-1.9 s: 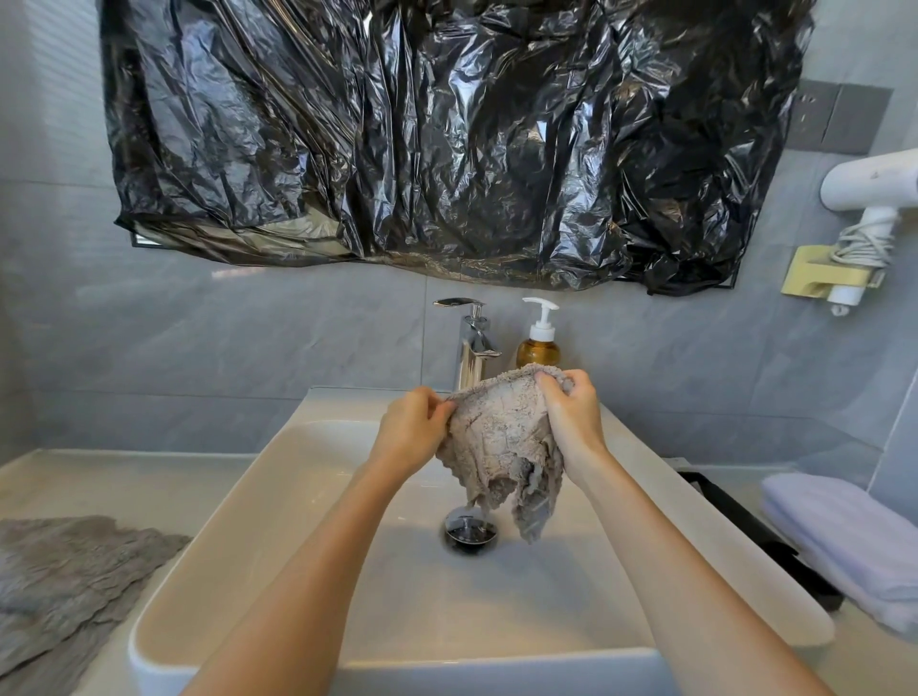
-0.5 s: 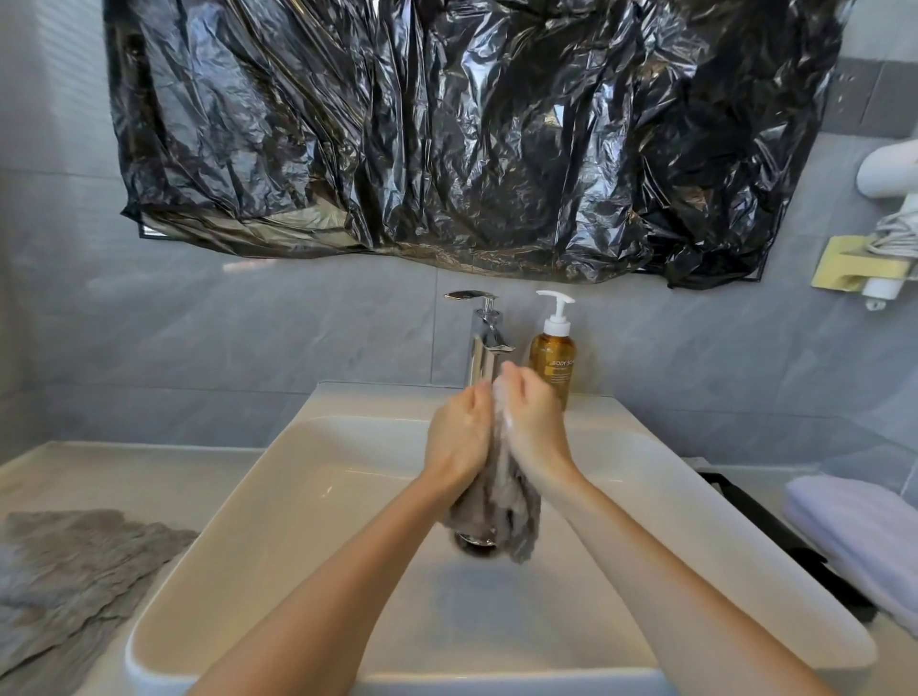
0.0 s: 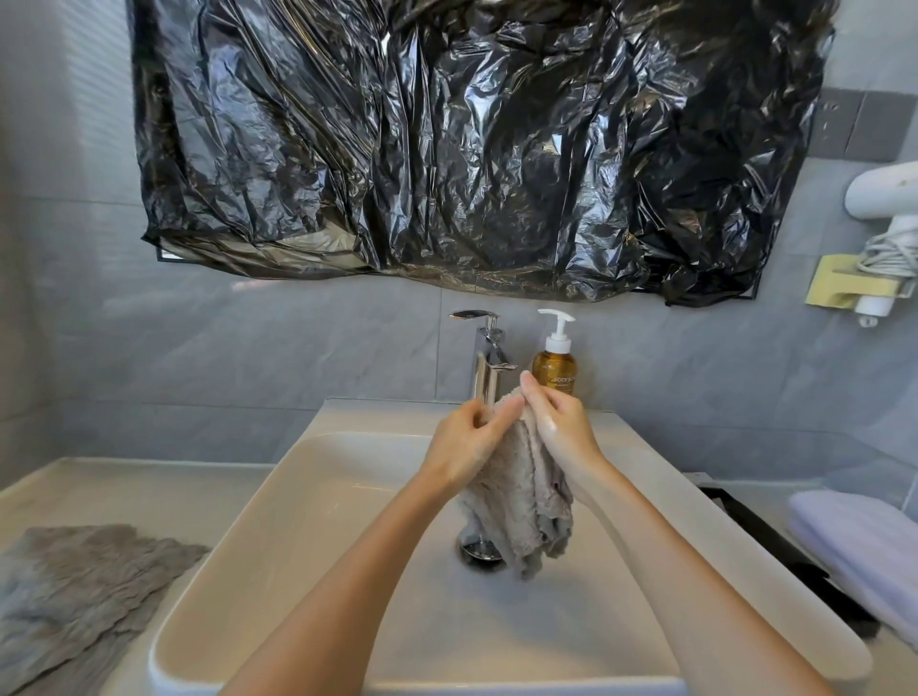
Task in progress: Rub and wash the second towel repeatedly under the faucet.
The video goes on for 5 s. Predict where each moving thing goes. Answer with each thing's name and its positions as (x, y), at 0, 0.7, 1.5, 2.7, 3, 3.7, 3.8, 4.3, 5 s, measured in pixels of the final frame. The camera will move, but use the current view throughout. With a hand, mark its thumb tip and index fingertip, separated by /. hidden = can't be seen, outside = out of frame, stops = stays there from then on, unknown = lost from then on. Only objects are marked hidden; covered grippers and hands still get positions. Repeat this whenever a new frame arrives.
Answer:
grey towel: (516, 485) (491, 461) (490, 524) (474, 520) (484, 525) (475, 478) (478, 517) (500, 528) (530, 494)
left hand: (519, 395)/(498, 432) (469, 381)/(434, 412) (473, 382)/(498, 424) (452, 369)/(480, 409) (470, 376)/(489, 426) (432, 379)/(450, 417) (448, 383)/(469, 416) (473, 393)/(499, 429) (555, 415)/(535, 435)
right hand: (519, 370)/(509, 413) (530, 422)/(528, 420) (494, 384)/(468, 434) (492, 398)/(472, 452) (493, 403)/(473, 443) (505, 388)/(506, 420) (473, 402)/(467, 429) (508, 387)/(490, 419) (528, 379)/(518, 387)

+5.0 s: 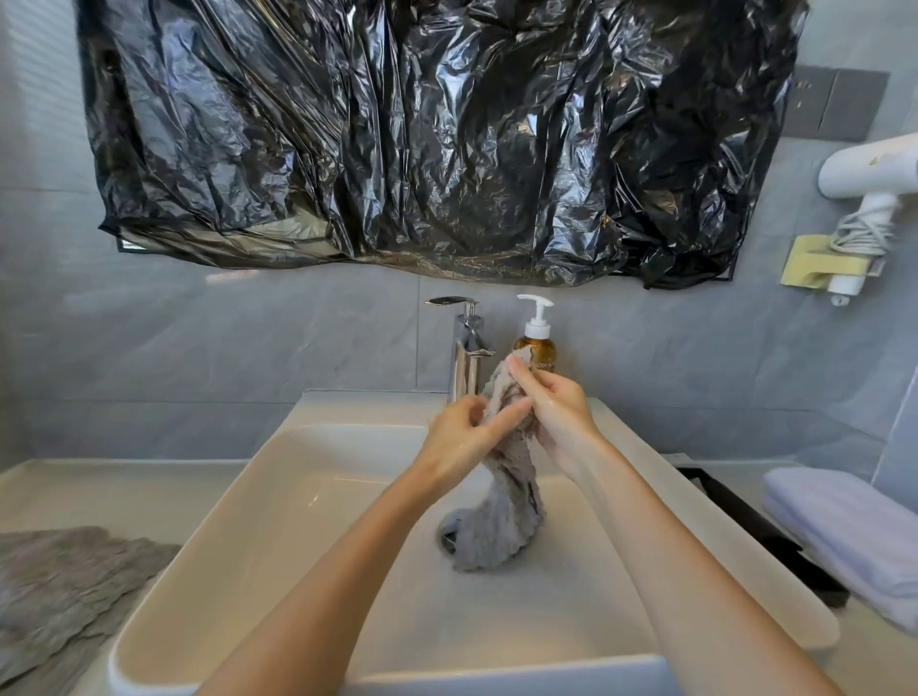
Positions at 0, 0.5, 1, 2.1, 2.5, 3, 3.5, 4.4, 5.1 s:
grey towel: (509, 481) (482, 450) (469, 502) (489, 516) (484, 519) (466, 477) (470, 466) (468, 454) (464, 456)
left hand: (532, 400)/(513, 421) (403, 342)/(412, 379) (449, 409)/(416, 367) (460, 396)/(482, 413) (469, 378)/(481, 415) (458, 365)/(467, 410) (454, 375)/(452, 404) (451, 373)/(446, 393) (456, 361)/(454, 384)
right hand: (505, 365)/(496, 373) (568, 363)/(556, 358) (484, 464)/(486, 412) (482, 394)/(485, 416) (476, 402)/(465, 428) (475, 383)/(459, 402) (508, 364)/(511, 352) (429, 293)/(435, 291) (535, 319)/(519, 335)

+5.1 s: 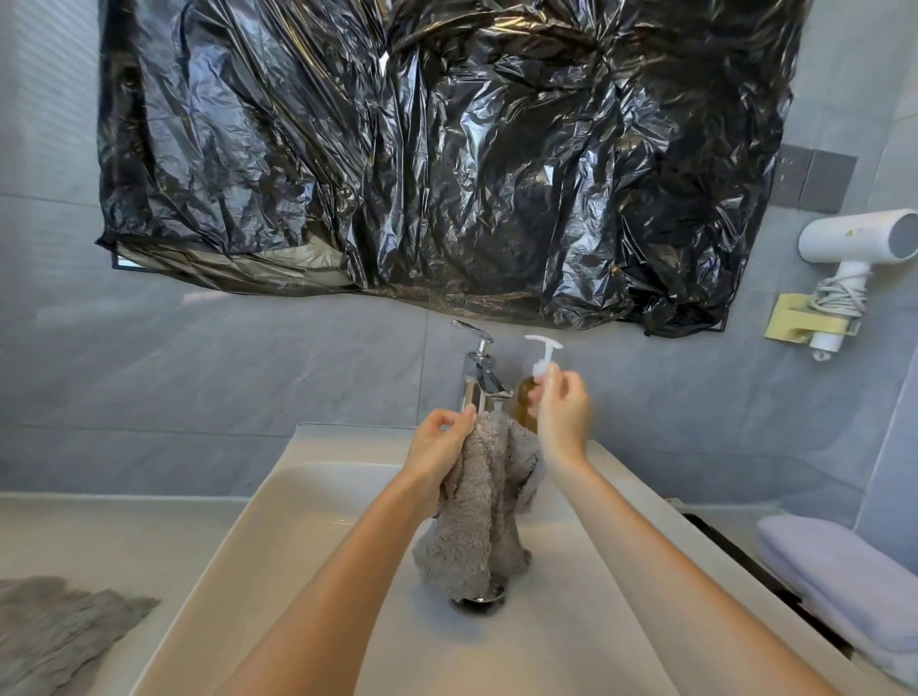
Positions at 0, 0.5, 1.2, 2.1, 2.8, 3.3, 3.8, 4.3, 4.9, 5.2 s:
grey towel: (479, 502) (473, 499) (508, 488) (499, 488) (509, 528) (518, 497) (498, 534) (502, 535) (510, 529) (504, 502)
left hand: (473, 402)/(470, 425) (460, 406)/(452, 423) (474, 425)/(471, 451) (445, 413)/(440, 434) (513, 409)/(522, 450) (515, 441)/(487, 453) (488, 407)/(485, 434) (481, 407)/(476, 430) (518, 413)/(514, 430) (492, 417)/(472, 430)
right hand: (553, 362)/(535, 377) (493, 434)/(483, 443) (539, 410)/(536, 432) (537, 404)/(545, 436) (523, 409)/(519, 439) (527, 402)/(531, 414) (490, 419)/(481, 437) (493, 423)/(492, 456) (513, 416)/(506, 445) (527, 399)/(521, 427)

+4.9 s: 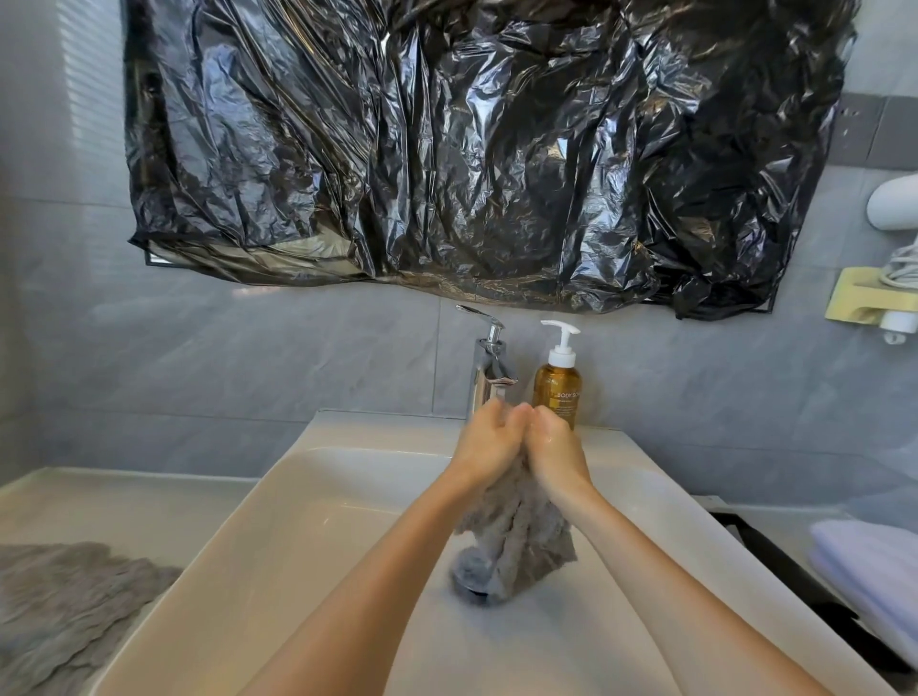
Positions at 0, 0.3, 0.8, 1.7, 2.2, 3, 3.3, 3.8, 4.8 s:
grey towel: (514, 519) (508, 492) (502, 493) (521, 527) (517, 527) (501, 525) (509, 522) (505, 528) (495, 537)
left hand: (523, 400)/(520, 418) (498, 404)/(479, 418) (480, 394)/(479, 398) (516, 412)/(526, 433) (481, 395)/(499, 422) (477, 393)/(487, 423) (479, 410)/(486, 432) (485, 421)/(491, 439) (476, 422)/(489, 440)
right hand: (520, 403)/(513, 433) (534, 386)/(527, 414) (500, 411)/(506, 442) (519, 412)/(513, 437) (498, 415)/(485, 441) (499, 405)/(495, 436) (500, 409)/(495, 440) (501, 410)/(501, 443) (491, 417)/(479, 440)

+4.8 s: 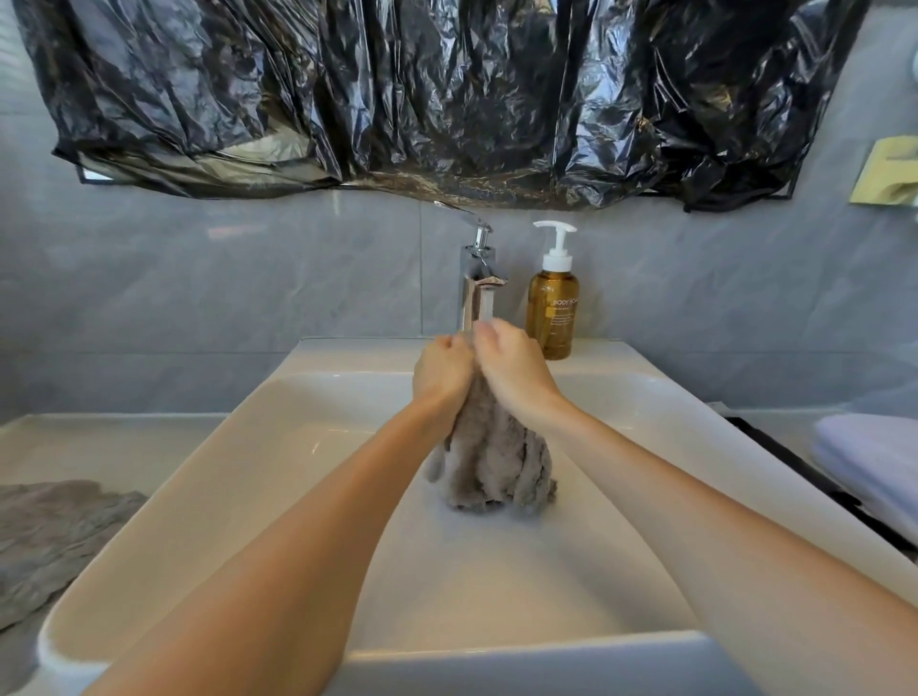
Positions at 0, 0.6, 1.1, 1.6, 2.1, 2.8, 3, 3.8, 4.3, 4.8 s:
grey towel: (491, 448) (523, 417) (488, 402) (501, 451) (497, 437) (522, 413) (502, 415) (495, 430) (496, 430) (506, 383)
left hand: (465, 333)/(481, 353) (519, 314)/(501, 330) (459, 299)/(453, 311) (481, 314)/(502, 339) (481, 297)/(496, 332) (530, 318)/(520, 345) (470, 304)/(475, 326) (485, 316)/(490, 360) (481, 320)/(490, 349) (505, 306)/(505, 345)
right hand: (480, 326)/(469, 351) (518, 302)/(521, 340) (488, 351)/(492, 365) (498, 311)/(492, 343) (497, 314)/(487, 349) (521, 295)/(496, 323) (485, 329)/(496, 377) (494, 320)/(475, 347) (493, 320)/(481, 343) (527, 289)/(518, 309)

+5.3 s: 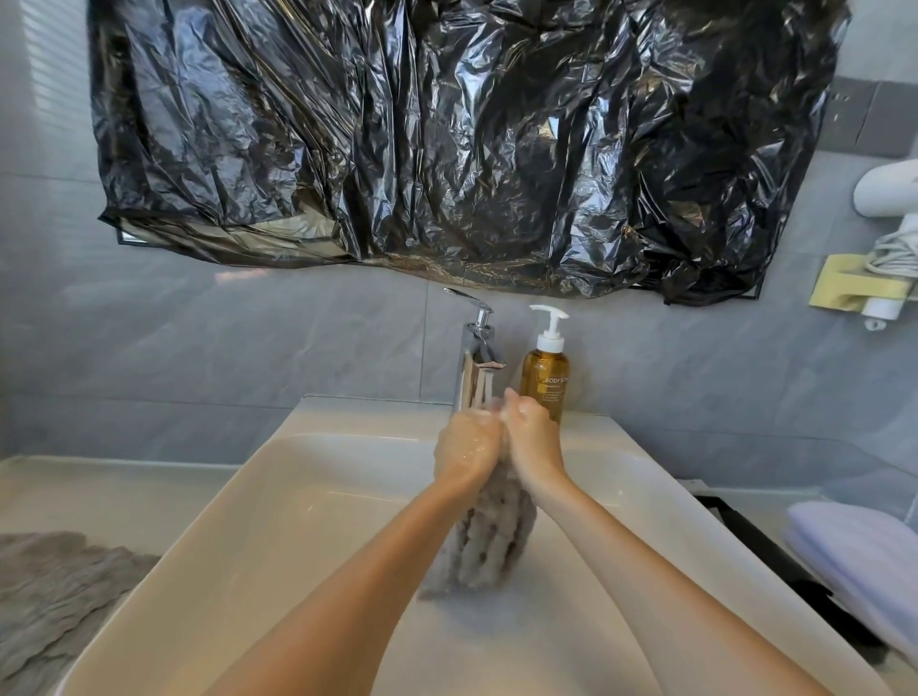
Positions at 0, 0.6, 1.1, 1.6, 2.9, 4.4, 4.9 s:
grey towel: (491, 519) (495, 509) (495, 468) (482, 519) (466, 466) (482, 529) (481, 494)
left hand: (486, 398)/(493, 421) (484, 394)/(493, 420) (461, 375)/(461, 415) (479, 387)/(495, 413) (461, 376)/(440, 402) (476, 390)/(475, 412) (514, 414)/(477, 420)
right hand: (505, 385)/(492, 413) (500, 380)/(490, 413) (498, 395)/(499, 410) (496, 391)/(488, 416) (518, 427)/(500, 427) (487, 413)/(482, 436) (543, 373)/(528, 398)

